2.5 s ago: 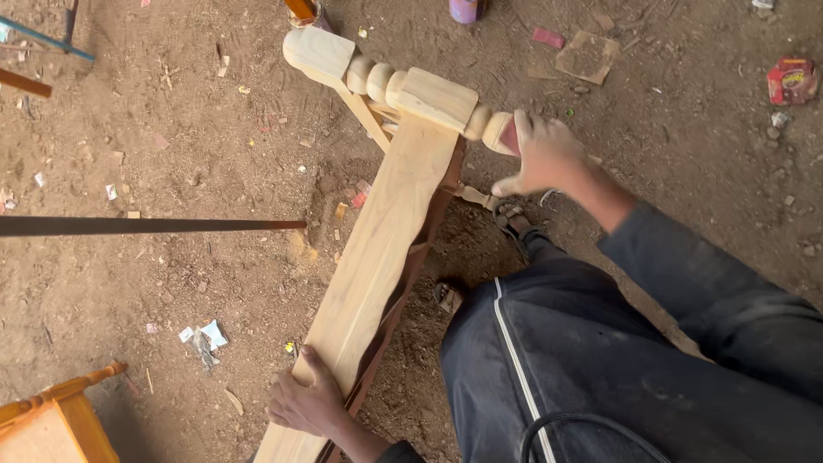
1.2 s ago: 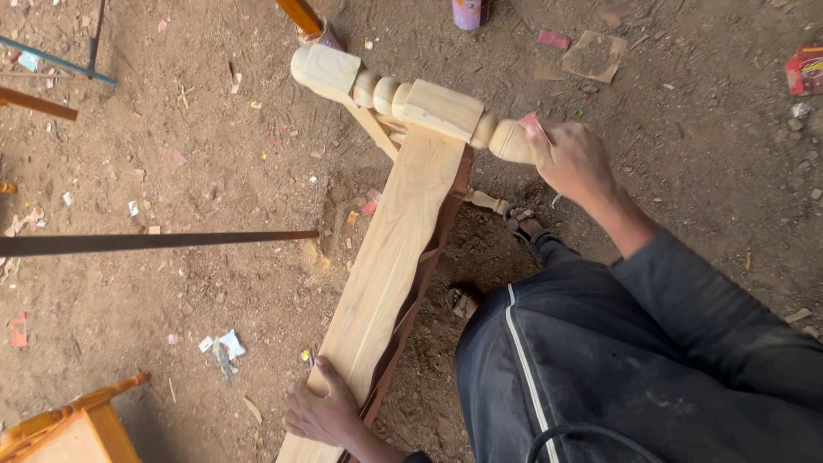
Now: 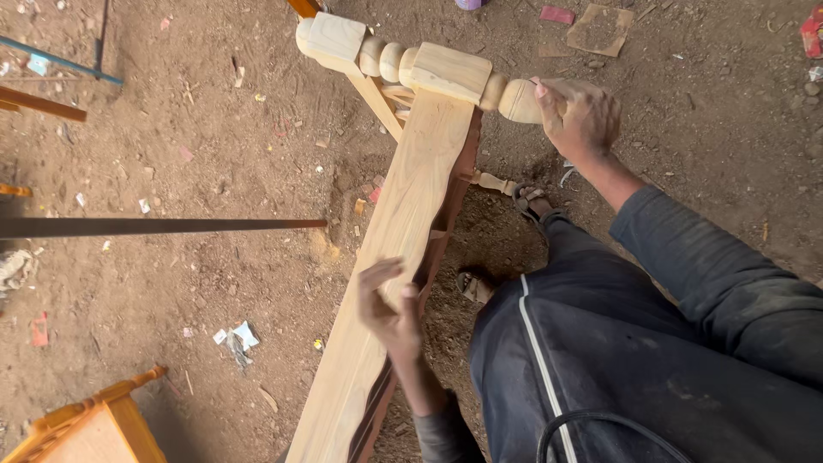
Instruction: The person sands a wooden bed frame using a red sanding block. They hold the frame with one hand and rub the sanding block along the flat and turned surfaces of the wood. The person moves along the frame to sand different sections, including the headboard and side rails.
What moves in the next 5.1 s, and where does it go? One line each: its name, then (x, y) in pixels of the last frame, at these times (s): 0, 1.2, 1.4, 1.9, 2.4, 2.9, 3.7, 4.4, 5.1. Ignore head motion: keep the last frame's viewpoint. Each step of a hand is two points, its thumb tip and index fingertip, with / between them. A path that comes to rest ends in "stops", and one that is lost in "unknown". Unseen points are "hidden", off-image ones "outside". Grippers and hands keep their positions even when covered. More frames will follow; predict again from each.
red sandpaper piece: (540, 89) (529, 107) (543, 95) (556, 105) (546, 102) (525, 140) (525, 121) (515, 124) (521, 127)
left hand: (409, 278)/(400, 266) (463, 167)/(505, 149) (464, 158)/(510, 146) (487, 157)/(521, 149) (493, 124)/(518, 110) (474, 137)/(517, 118) (502, 139)/(514, 140) (509, 111)/(512, 102) (537, 111)/(526, 96)
right hand: (538, 84)/(545, 84) (525, 109)/(530, 124) (538, 98)/(544, 125) (563, 102)/(561, 96) (556, 95)/(555, 98) (554, 88)/(556, 100) (552, 88)/(554, 99) (553, 82)/(550, 98) (568, 76)/(555, 94)

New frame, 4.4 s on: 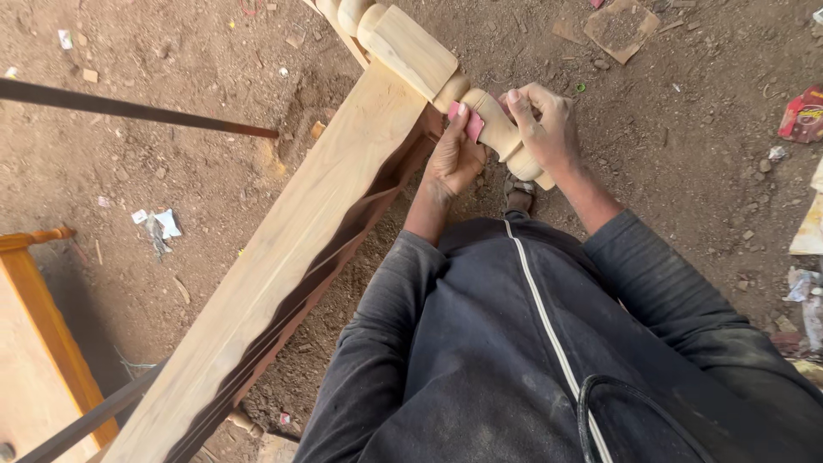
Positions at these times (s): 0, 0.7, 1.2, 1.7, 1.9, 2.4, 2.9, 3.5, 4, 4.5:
red sandpaper piece: (468, 122) (474, 126) (486, 143) (489, 144) (485, 146) (482, 146) (485, 141) (482, 130) (493, 131) (493, 128)
left hand: (464, 106)/(475, 94) (492, 115)/(490, 91) (500, 137)/(502, 109) (499, 115)/(501, 118) (494, 118)/(499, 122) (509, 128)/(507, 120) (511, 139)/(509, 116) (513, 119)/(507, 108) (522, 119)/(525, 106) (518, 122)/(517, 102)
right hand: (511, 92)/(511, 103) (527, 90)/(518, 100) (531, 84)/(519, 83) (523, 95)/(520, 82) (521, 97)/(519, 84) (529, 92)/(529, 70) (548, 113)/(572, 53) (551, 108)/(582, 42) (555, 110)/(578, 51) (559, 106)/(572, 60)

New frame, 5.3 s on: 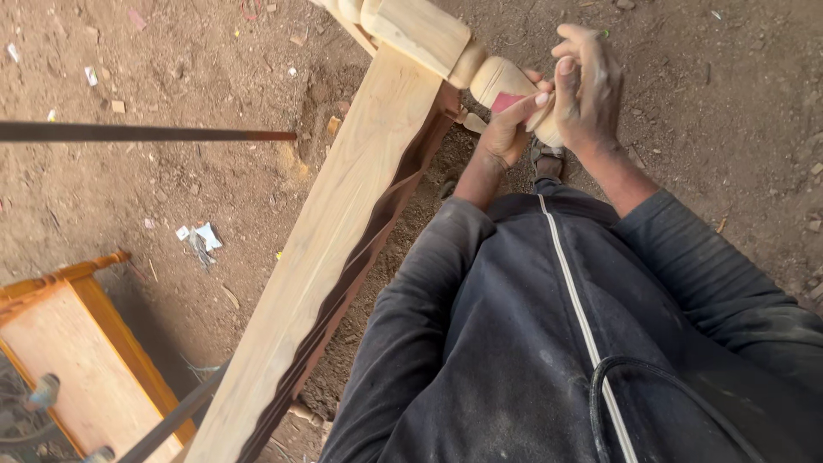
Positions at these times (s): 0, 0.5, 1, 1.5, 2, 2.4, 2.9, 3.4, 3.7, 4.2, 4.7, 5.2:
red sandpaper piece: (509, 103) (469, 119) (433, 147) (309, 171) (344, 139) (294, 186) (407, 145) (285, 162) (257, 162) (219, 163) (188, 163) (184, 174)
left hand: (541, 96)/(537, 73) (507, 136)/(496, 111) (453, 184)/(446, 92) (290, 211)/(273, 154) (358, 178)/(352, 148) (297, 218)/(300, 186) (360, 193)/(323, 167) (261, 184)/(272, 139) (260, 79)/(221, 43) (167, 117)/(139, 117) (194, 195)/(180, 157) (171, 214)/(164, 173)
right hand: (565, 63)/(563, 31) (569, 66)/(563, 38) (540, 85)/(549, 48) outside (507, 79)/(511, 20) (620, 27)/outside (463, 133)/(424, 107) (411, 231)/(450, 225) (299, 372)/(308, 324) (303, 422)/(317, 384) (323, 331)/(326, 310) (401, 429)/(407, 407)

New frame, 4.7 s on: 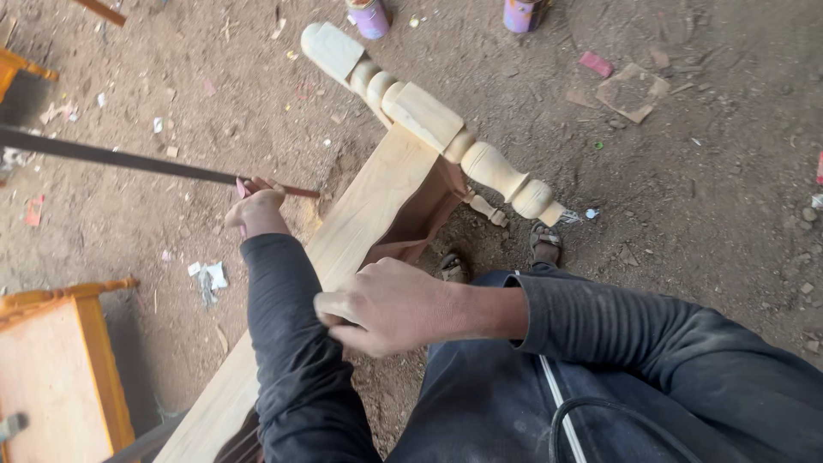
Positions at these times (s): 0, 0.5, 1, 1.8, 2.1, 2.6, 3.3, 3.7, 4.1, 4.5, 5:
red sandpaper piece: (242, 188) (237, 195) (372, 244) (449, 272) (495, 161) (502, 181) (507, 182) (516, 178) (512, 182) (506, 173) (508, 173)
left hand: (237, 215)/(237, 181) (215, 226)/(221, 191) (393, 247)/(381, 217) (482, 294)/(474, 231) (383, 212)/(336, 191) (373, 187)/(356, 193) (374, 186)/(356, 194) (379, 184)/(358, 190) (382, 184)/(362, 188) (402, 185)/(366, 185) (412, 181)/(360, 174)
right hand: (332, 342)/(339, 326) (381, 456)/(391, 436) (378, 286)/(386, 274) (446, 259)/(450, 249) (520, 157)/(523, 155) (510, 180)/(521, 168) (492, 202)/(504, 154) (491, 196)/(478, 174) (491, 206)/(498, 176) (495, 190)/(507, 154) (479, 191)/(486, 145)

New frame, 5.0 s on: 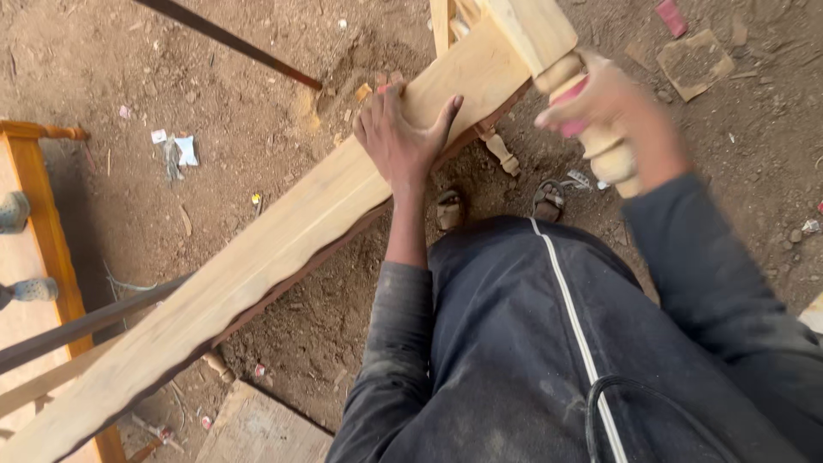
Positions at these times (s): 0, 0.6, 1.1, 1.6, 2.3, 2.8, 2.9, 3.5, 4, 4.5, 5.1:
red sandpaper piece: (571, 105) (583, 104) (583, 115) (587, 112) (609, 168) (619, 165) (618, 162) (595, 159) (602, 146) (588, 155) (583, 142)
left hand: (457, 95)/(396, 75) (465, 113)/(402, 81) (463, 113)/(403, 79) (463, 113)/(403, 83) (462, 119)/(404, 89) (465, 120)/(405, 87) (465, 119)/(404, 87) (464, 129)/(405, 91) stops
right hand: (537, 120)/(549, 68) (550, 124)/(548, 100) (560, 141)/(557, 123) (566, 129)/(563, 105) (581, 194)/(644, 118) (581, 188)/(619, 150) (585, 186)/(603, 160) (582, 188)/(613, 144) (583, 184)/(600, 161) (578, 176)/(620, 146) (571, 178)/(615, 145)

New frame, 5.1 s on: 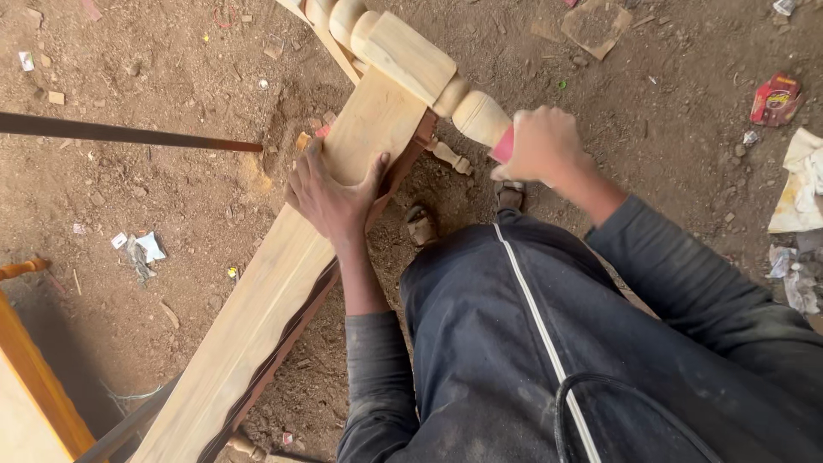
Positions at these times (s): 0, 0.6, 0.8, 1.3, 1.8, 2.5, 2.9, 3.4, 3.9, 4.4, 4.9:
red sandpaper piece: (503, 144) (513, 132) (505, 145) (507, 137) (518, 127) (494, 140) (495, 137) (487, 143) (508, 144) (508, 141) (513, 146)
left hand: (389, 162)/(321, 142) (389, 162)/(324, 146) (390, 163)/(325, 143) (383, 162)/(320, 147) (385, 159)/(322, 146) (383, 165)/(322, 151) (384, 159)/(324, 147) (377, 167)/(306, 150) (387, 189)/(320, 138) stops
right hand: (502, 180)/(532, 139) (507, 152)/(475, 151) (502, 186)/(509, 159) (507, 173)/(492, 165) (519, 119)/(480, 139) (488, 181)/(490, 152) (495, 163)/(509, 120) (480, 171)/(491, 125) (496, 172)/(509, 126) (502, 165)/(516, 117) (502, 171)/(514, 127)

